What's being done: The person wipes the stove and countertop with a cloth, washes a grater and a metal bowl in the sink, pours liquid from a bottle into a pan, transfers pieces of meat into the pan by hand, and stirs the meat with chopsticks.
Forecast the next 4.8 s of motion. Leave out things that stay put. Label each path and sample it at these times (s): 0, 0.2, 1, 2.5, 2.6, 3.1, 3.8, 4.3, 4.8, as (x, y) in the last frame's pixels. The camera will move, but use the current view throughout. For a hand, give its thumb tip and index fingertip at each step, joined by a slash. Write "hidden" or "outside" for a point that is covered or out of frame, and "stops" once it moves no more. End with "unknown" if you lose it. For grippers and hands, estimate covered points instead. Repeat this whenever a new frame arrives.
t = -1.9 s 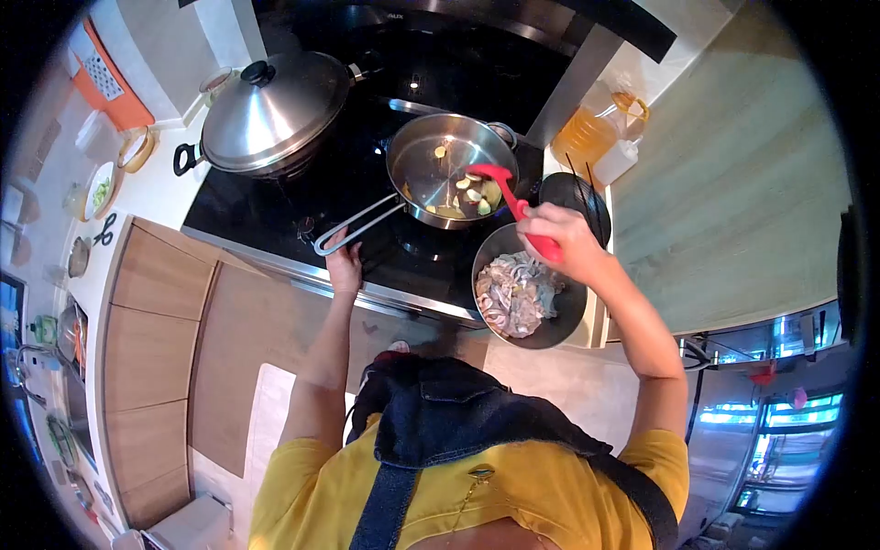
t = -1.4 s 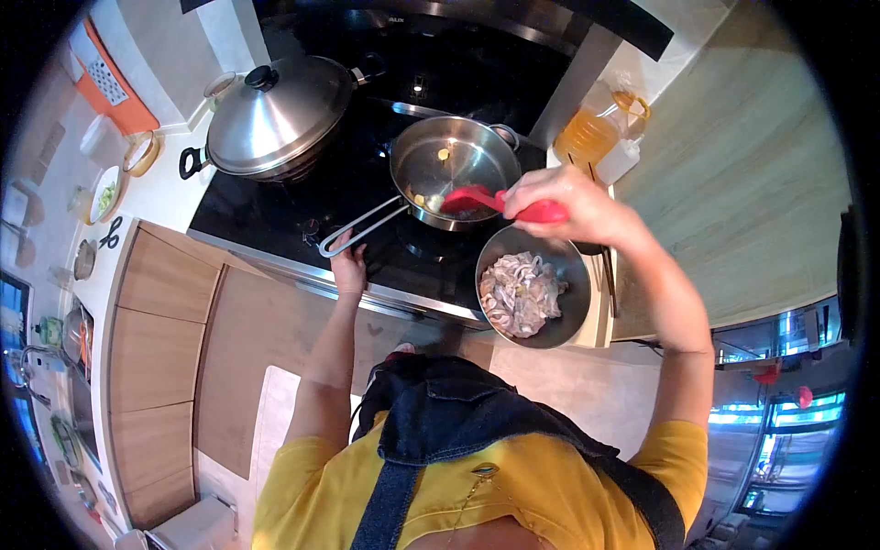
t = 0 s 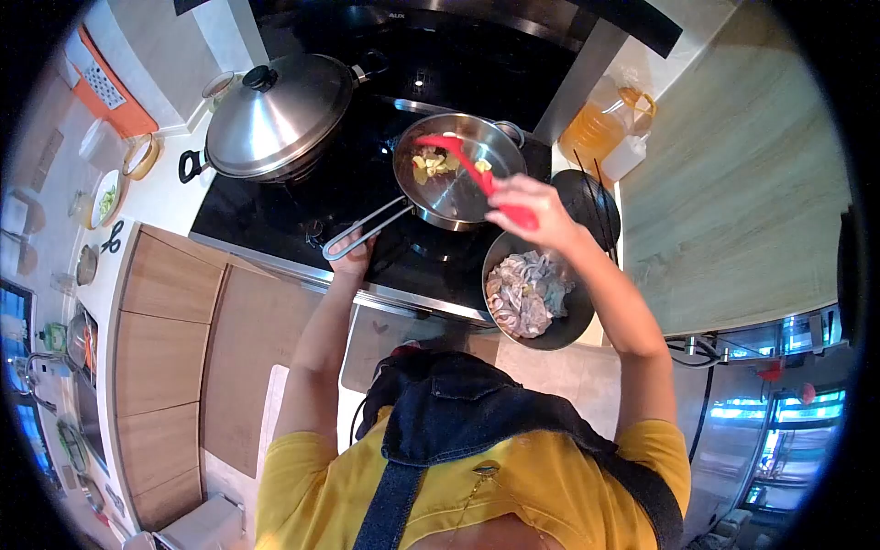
red silicone spatula: (478, 176) (515, 221) (494, 217) (535, 179) (542, 181) (576, 199) (626, 192) (597, 238) (615, 251)
left hand: (377, 233)/(358, 222) (373, 235)/(356, 228) (374, 238)/(352, 229) (372, 238)/(356, 229) (371, 238)/(355, 228) (373, 234)/(355, 230) (375, 235)/(358, 231) (386, 265)/(365, 247) (478, 300)/(475, 295)
right hand: (499, 216)/(499, 202) (546, 267)/(543, 253) (542, 266)/(537, 251) (558, 232)/(549, 220) (565, 240)/(556, 227) (587, 237)/(585, 225) (629, 248)/(636, 238) (626, 286)/(616, 280) (612, 283)/(608, 280)

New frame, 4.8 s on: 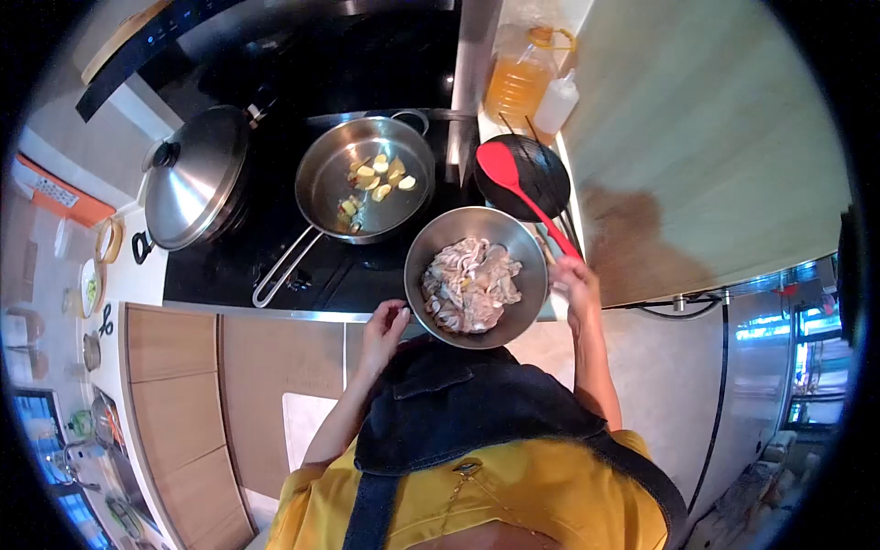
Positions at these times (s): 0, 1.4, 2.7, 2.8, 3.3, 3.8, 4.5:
translucent squeeze bottle: (555, 104) (499, 210) (487, 144) (483, 143) (475, 142) (453, 148) (558, 101)
left hand: (406, 310)/(405, 304) (508, 281)/(465, 237) (385, 316)/(384, 307) (385, 316)/(385, 307) (387, 313)/(388, 305) (388, 297)/(389, 288) (404, 283)/(401, 277)
right hand: (557, 257)/(553, 254) (480, 241)/(510, 178) (505, 171)/(466, 136) (501, 167)/(464, 134) (493, 162)/(449, 129) (448, 172)/(430, 124) (535, 108)/(568, 85)

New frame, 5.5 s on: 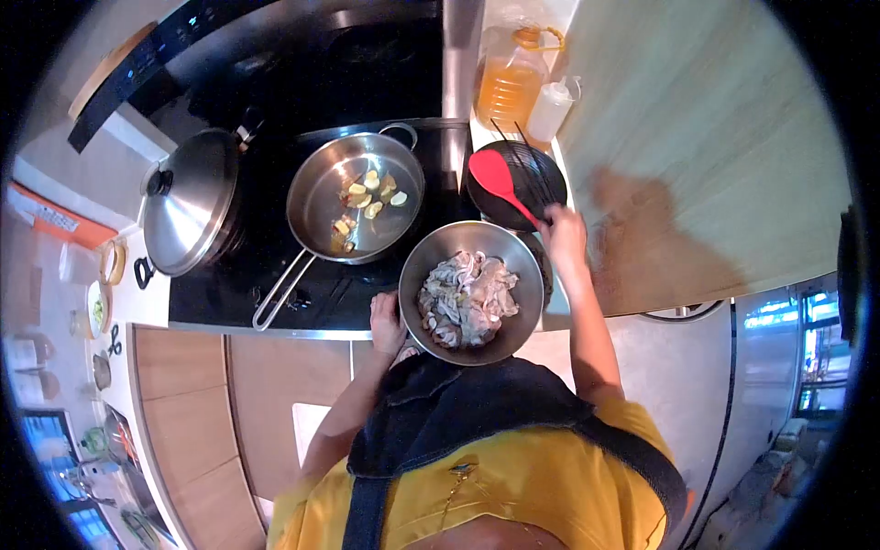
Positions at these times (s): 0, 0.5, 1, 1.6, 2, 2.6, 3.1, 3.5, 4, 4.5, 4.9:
red silicone spatula: (521, 208) (519, 213) (427, 234) (404, 195) (376, 194) (390, 177) (411, 199) (420, 210) (389, 228) (406, 226) (416, 214)
left hand: (406, 305)/(400, 295) (256, 337)/(277, 321) (237, 299)/(249, 310) (239, 298)/(251, 307) (252, 305)/(263, 315) stops
right hand: (545, 219)/(550, 206) (565, 252)/(559, 237) (485, 255)/(479, 246) (467, 192)/(450, 178) (425, 208)/(414, 188) (424, 191)/(417, 177) (449, 222)/(441, 199) (455, 235)/(451, 215) (430, 250)/(421, 228) (450, 243)/(433, 219) (456, 219)/(443, 198)

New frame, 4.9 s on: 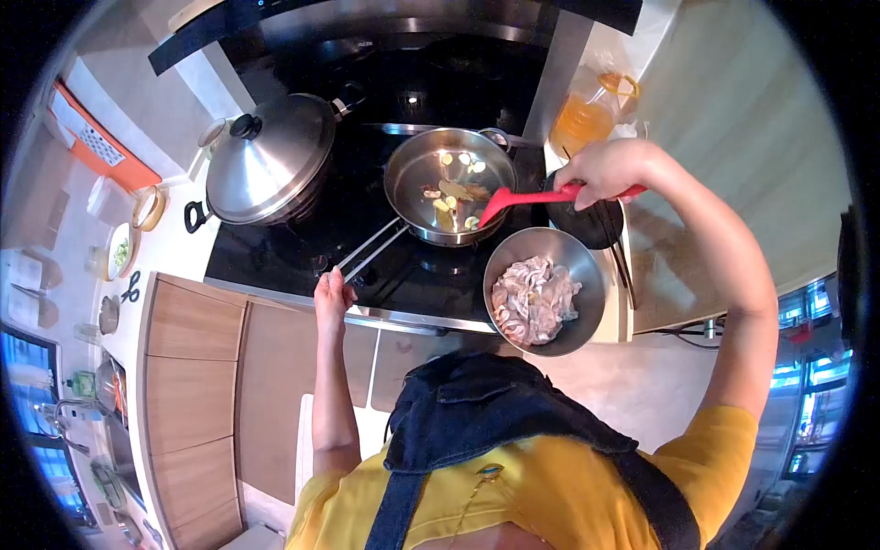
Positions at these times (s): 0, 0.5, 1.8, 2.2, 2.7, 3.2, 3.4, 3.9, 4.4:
red silicone spatula: (547, 197) (495, 207) (509, 215) (495, 210) (513, 215) (521, 214) (525, 215) (543, 208) (599, 230)
right hand: (577, 207)/(561, 191) (537, 226)/(521, 209) (518, 231)/(517, 215) (510, 235)/(509, 221) (531, 257)/(531, 238) (559, 225)/(544, 226) (561, 231)/(551, 226) (570, 233)/(562, 211) (624, 283)/(613, 266)

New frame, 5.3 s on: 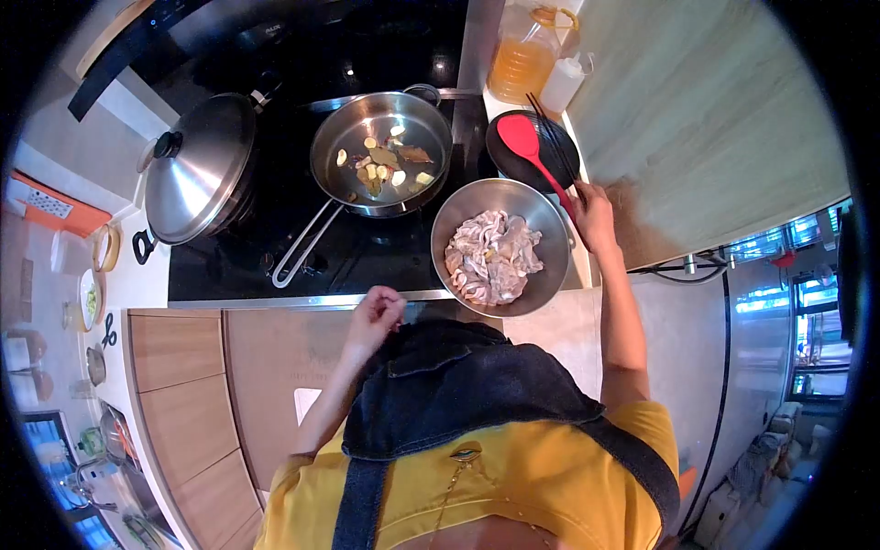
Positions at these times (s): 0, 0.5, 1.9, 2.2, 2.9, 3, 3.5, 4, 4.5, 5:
raw meat pieces: (492, 257) (495, 257) (496, 233) (462, 160) (371, 156) stops
left hand: (402, 302)/(398, 298) (490, 272)/(469, 208) (502, 258)/(489, 206) (472, 168)/(446, 125) (353, 210)/(346, 174) (393, 262)/(393, 231) (463, 302)/(444, 235) (474, 282)/(465, 227) (430, 202)/(413, 154) (366, 189)/(361, 158)
right hand: (570, 199)/(575, 188) (512, 210)/(513, 222) (502, 231)/(506, 202) (462, 155)/(462, 128) (485, 154)/(473, 139) (504, 220)/(495, 208) (478, 257)/(483, 249) (476, 237)/(472, 235) (425, 155)/(422, 152) (458, 156)/(457, 157)

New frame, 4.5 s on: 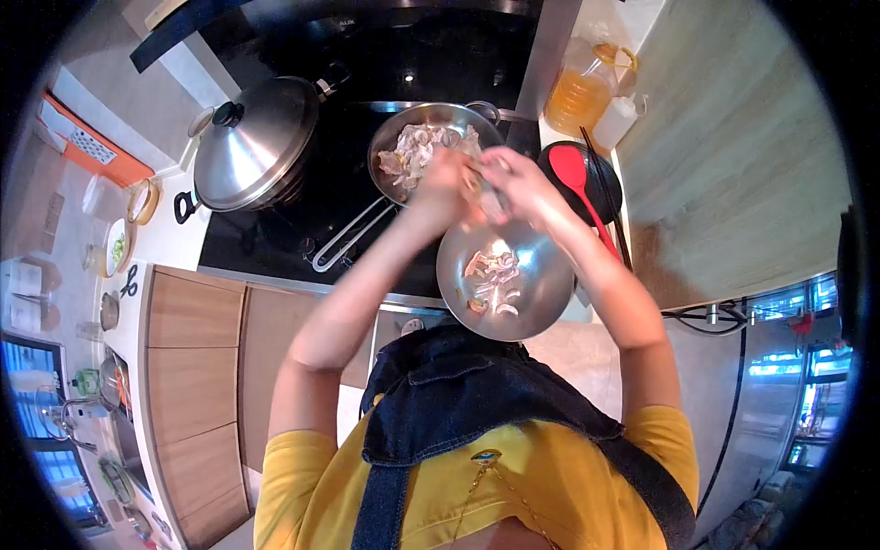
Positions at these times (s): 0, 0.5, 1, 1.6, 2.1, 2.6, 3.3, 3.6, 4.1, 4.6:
steel mixing bowl: (505, 272) (505, 272) (506, 270) (503, 273) (511, 236) (395, 149) (347, 38) (325, 33) (325, 95) (345, 264)
left hand: (480, 215)/(470, 167) (422, 192)/(421, 162) (468, 284)/(474, 265) (459, 301)/(456, 284) (452, 289)/(443, 255) (373, 219)/(378, 198) (318, 79)/(311, 68) (304, 87)/(304, 66) (307, 180)/(316, 160) (342, 339)/(330, 309)
right hand: (483, 170)/(480, 167) (513, 176)/(511, 177) (489, 288)/(480, 254) (498, 302)/(493, 287) (469, 280)/(470, 255) (403, 227)/(400, 220) (412, 96)/(413, 88) (437, 122)/(429, 115) (547, 85)/(533, 78) (362, 321)/(343, 312)

